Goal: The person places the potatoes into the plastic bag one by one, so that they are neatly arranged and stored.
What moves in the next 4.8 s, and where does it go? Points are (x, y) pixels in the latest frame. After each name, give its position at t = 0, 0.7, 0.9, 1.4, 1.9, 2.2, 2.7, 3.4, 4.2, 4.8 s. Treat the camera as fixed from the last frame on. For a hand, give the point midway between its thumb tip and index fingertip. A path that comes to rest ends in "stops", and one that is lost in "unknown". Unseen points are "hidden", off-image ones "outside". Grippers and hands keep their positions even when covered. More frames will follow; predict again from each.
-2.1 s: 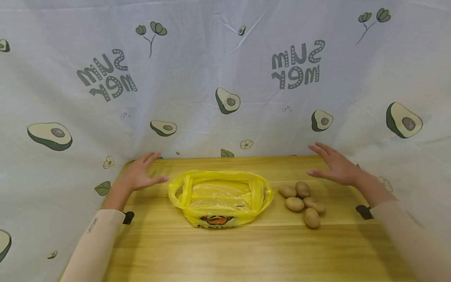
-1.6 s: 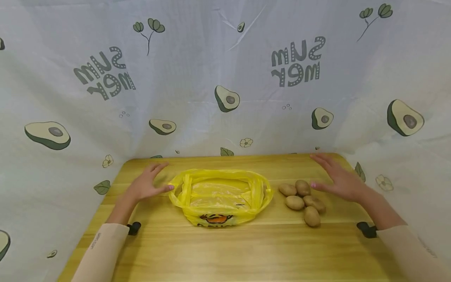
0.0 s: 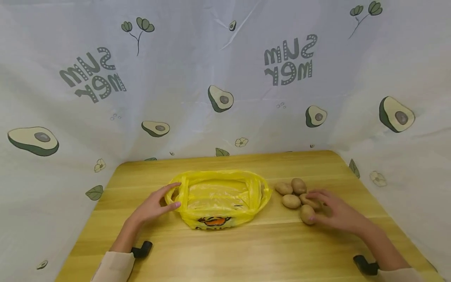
light brown potato: (307, 214) (307, 214) (305, 214) (305, 214) (304, 214) (303, 214) (303, 214) (294, 198) (274, 186) (249, 183)
right hand: (317, 210) (314, 215) (315, 216) (312, 217) (311, 218) (309, 218) (309, 216) (301, 200) (280, 188) (255, 185)

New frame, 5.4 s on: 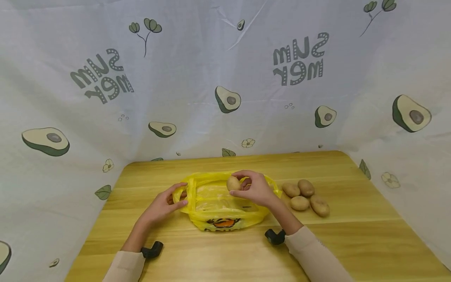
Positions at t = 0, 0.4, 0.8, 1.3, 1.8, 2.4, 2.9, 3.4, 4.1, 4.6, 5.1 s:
light brown potato: (234, 184) (219, 187) (210, 192) (202, 197) stops
right hand: (239, 186) (224, 189) (214, 194) (205, 198) (205, 200) (209, 199) (224, 195) (242, 194) (277, 186) (302, 187) (318, 193)

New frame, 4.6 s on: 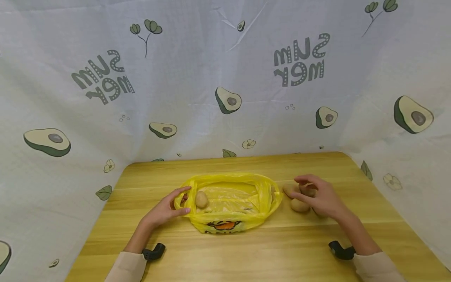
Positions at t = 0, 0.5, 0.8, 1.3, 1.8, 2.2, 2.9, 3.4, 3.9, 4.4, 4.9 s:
oblong light brown potato: (320, 207) (320, 207) (320, 207) (320, 207) (321, 207) (321, 206) (315, 193) (302, 187) (287, 182) (267, 179) (244, 180)
right hand: (303, 188) (319, 194) (323, 201) (323, 207) (326, 208) (326, 207) (321, 193) (308, 188) (293, 183) (272, 180) (249, 181)

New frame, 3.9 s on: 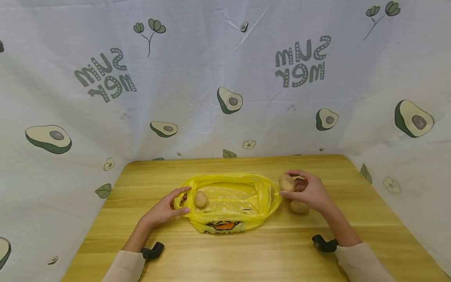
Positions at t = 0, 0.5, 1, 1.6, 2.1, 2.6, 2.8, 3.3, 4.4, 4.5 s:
oblong light brown potato: (287, 183) (267, 179) (244, 180) (223, 187) (217, 195) (215, 198) stops
right hand: (292, 184) (272, 180) (249, 182) (226, 189) (220, 197) (218, 200) (217, 199) (217, 200) (235, 193) (238, 193)

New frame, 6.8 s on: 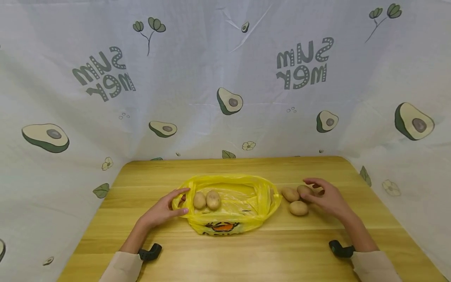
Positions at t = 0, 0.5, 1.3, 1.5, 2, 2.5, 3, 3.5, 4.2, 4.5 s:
darker brown potato: (305, 193) (305, 193) (306, 194) (306, 192) (307, 188) (298, 184) (280, 184) (263, 185) (240, 190) (234, 192)
right hand: (312, 189) (313, 193) (314, 194) (314, 193) (315, 189) (306, 184) (287, 184) (269, 186) (246, 192) (240, 195)

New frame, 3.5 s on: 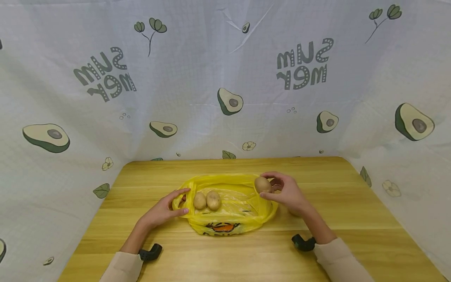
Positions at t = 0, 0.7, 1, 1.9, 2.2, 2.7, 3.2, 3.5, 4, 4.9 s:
darker brown potato: (263, 186) (241, 191) (235, 192) (228, 201) stops
right hand: (269, 186) (246, 192) (240, 195) (233, 203) (233, 203) (237, 197) (245, 195) (252, 195) (270, 190) (297, 190)

